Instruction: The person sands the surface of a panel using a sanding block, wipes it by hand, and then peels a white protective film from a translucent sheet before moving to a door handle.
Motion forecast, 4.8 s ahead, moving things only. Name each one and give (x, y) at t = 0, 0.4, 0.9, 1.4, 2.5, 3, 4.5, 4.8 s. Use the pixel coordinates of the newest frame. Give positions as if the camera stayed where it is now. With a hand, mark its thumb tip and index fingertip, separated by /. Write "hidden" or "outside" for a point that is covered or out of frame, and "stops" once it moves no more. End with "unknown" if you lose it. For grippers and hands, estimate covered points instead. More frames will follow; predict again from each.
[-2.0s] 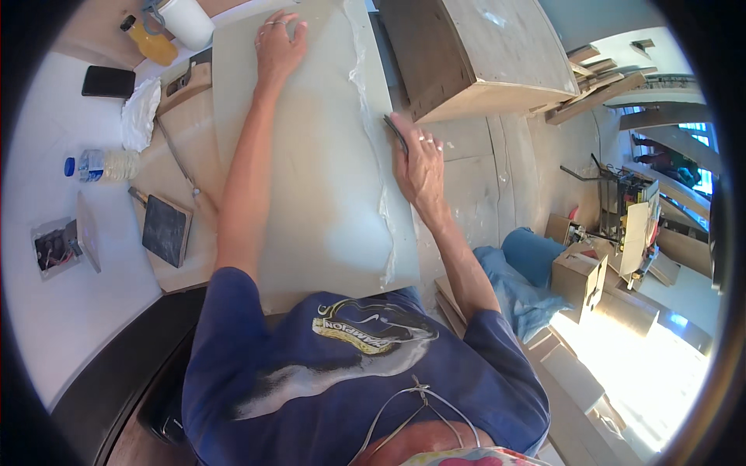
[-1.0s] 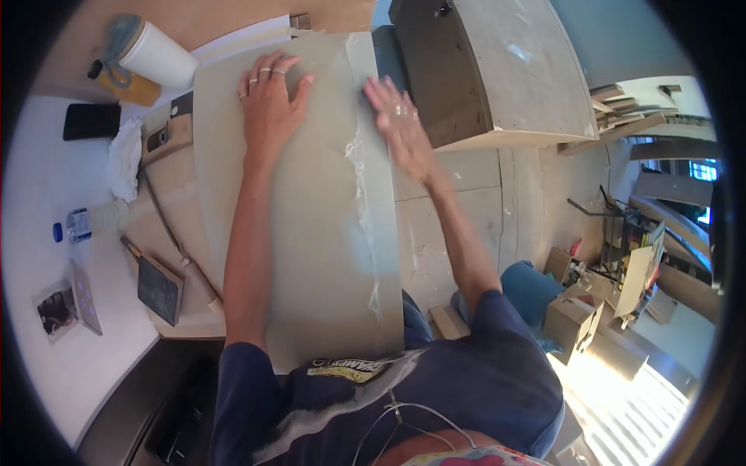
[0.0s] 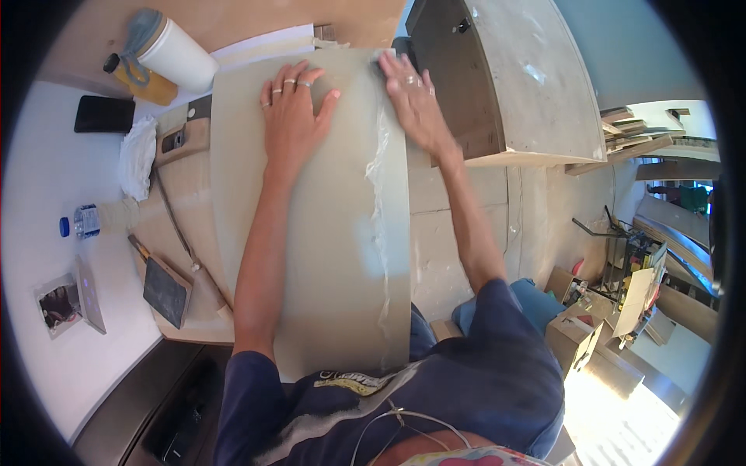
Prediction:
small dark gray sandpaper piece: (381, 68) (380, 42) (374, 76) hidden hidden (388, 134) (411, 104) (311, 57)
left hand: (334, 93)/(319, 72) (335, 91)/(321, 70) (326, 94)/(311, 73) (334, 95)/(318, 72) (331, 90)/(316, 71) (330, 92)/(311, 73) (321, 80)/(321, 69) (323, 80)/(336, 77)
right hand: (392, 84)/(385, 59) (390, 52)/(383, 33) (384, 91)/(380, 66) (408, 163)/(395, 135) (393, 62)/(378, 42) (402, 160)/(383, 131) (421, 132)/(406, 93) (365, 134)/(372, 80)

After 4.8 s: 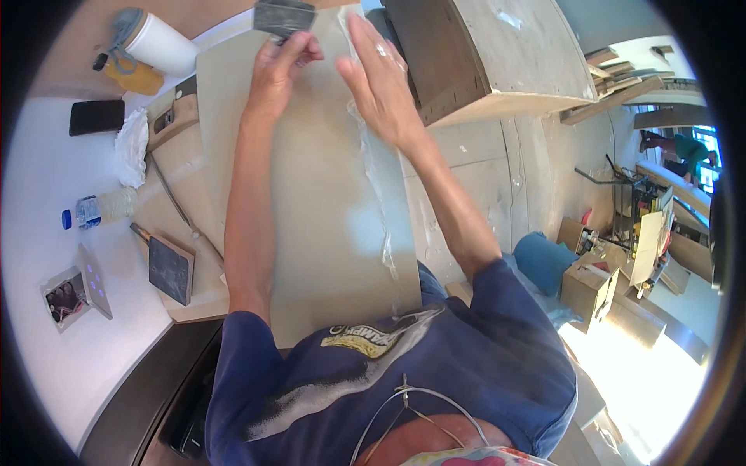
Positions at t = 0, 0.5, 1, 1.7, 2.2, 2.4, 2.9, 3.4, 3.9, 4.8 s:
small dark gray sandpaper piece: (283, 17) (260, 13) (243, 25) (247, 19) (355, 4) (512, 74) (572, 280) (592, 240) (604, 207) (639, 186)
left hand: (297, 34)/(309, 32) (279, 22)/(287, 27) (256, 39)/(264, 38) (262, 28)/(268, 25) (361, 21)/(364, 27) (509, 99)/(497, 101) (565, 288)/(561, 287) (591, 250)/(583, 242) (603, 214)/(596, 211) (638, 188)/(630, 189)
right hand: (339, 66)/(340, 22) outside (372, 84)/(367, 76) (437, 316)/(446, 302) (431, 314)/(420, 307) (437, 294)/(436, 287) (512, 306)/(515, 298) (589, 274)/(581, 250) (613, 241)/(608, 229) (642, 197)/(637, 195)

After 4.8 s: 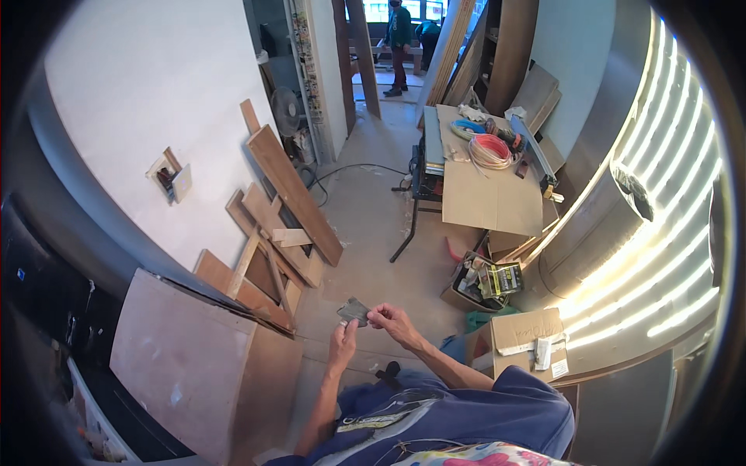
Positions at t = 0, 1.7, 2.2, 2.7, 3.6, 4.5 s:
small dark gray sandpaper piece: (354, 312) (404, 212) (400, 214) (398, 217) (399, 193) (416, 165)
right hand: (371, 313)/(370, 315) (412, 211)/(412, 212) (408, 211)/(408, 213) (405, 214)/(405, 215) (406, 194)/(405, 199) (424, 156)/(404, 157)

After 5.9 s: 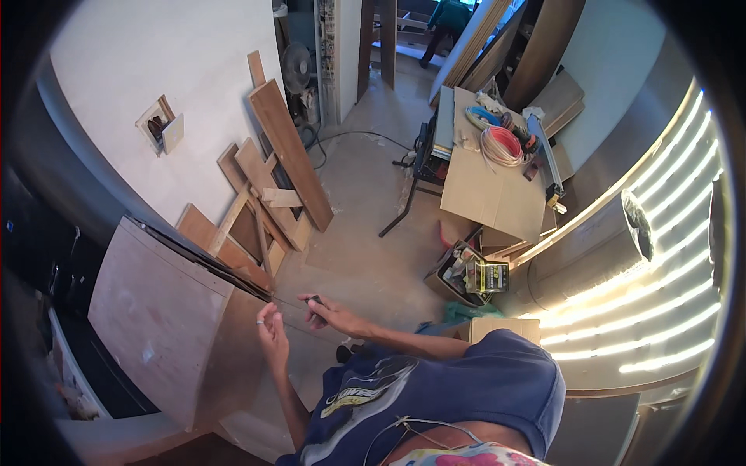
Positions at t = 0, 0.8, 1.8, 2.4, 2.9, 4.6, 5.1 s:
small dark gray sandpaper piece: (315, 303) (303, 369) (303, 460) outside outside outside outside
left hand: (278, 314)/(274, 304) (303, 405)/(294, 388) outside outside outside outside outside
right hand: (313, 302)/(302, 297) (299, 371)/(292, 363) outside/(291, 455) outside outside outside outside

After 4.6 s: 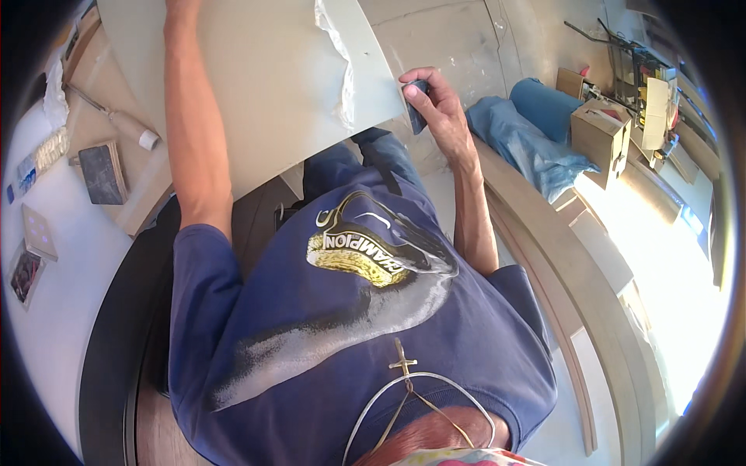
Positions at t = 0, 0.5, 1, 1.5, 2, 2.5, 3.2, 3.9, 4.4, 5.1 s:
small dark gray sandpaper piece: (416, 106) (389, 117) (381, 96) (403, 88) (376, 95) (375, 87) (370, 71) (387, 78) (355, 1) hidden
right hand: (407, 88)/(402, 83) (376, 93)/(378, 94) (368, 78)/(371, 81) (393, 57)/(389, 57) (370, 68)/(362, 65) (371, 55)/(354, 54) (368, 36)/(351, 36) (378, 33)/(358, 35) outside outside

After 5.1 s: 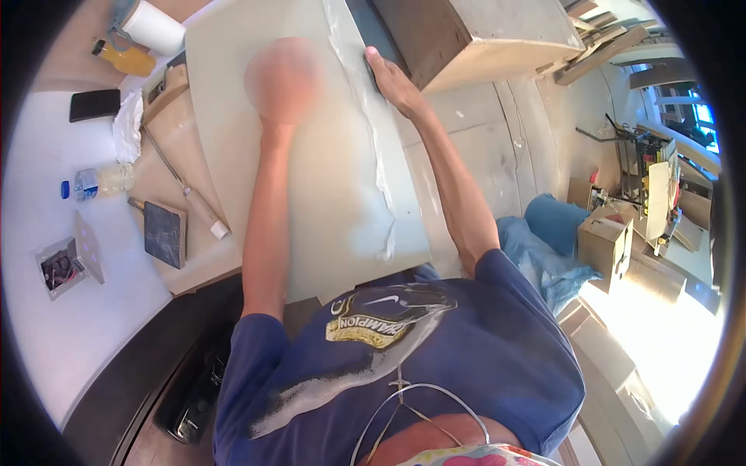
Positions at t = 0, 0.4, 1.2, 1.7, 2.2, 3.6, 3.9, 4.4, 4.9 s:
small dark gray sandpaper piece: hidden hidden hidden outside outside (327, 43) (304, 6) hidden hidden
left hand: (311, 62)/(305, 49) (310, 62)/(303, 49) (310, 71)/(303, 57) (299, 74)/(297, 58) (298, 71)/(298, 58) (289, 76)/(287, 58) (282, 81)/(283, 65) (278, 86)/(278, 72) (277, 88)/(276, 73)
right hand: (369, 50)/(366, 64) (364, 25)/(361, 44) outside outside outside (318, 38)/(345, 29) (296, 1)/outside outside/(298, 14) (323, 4)/(296, 17)

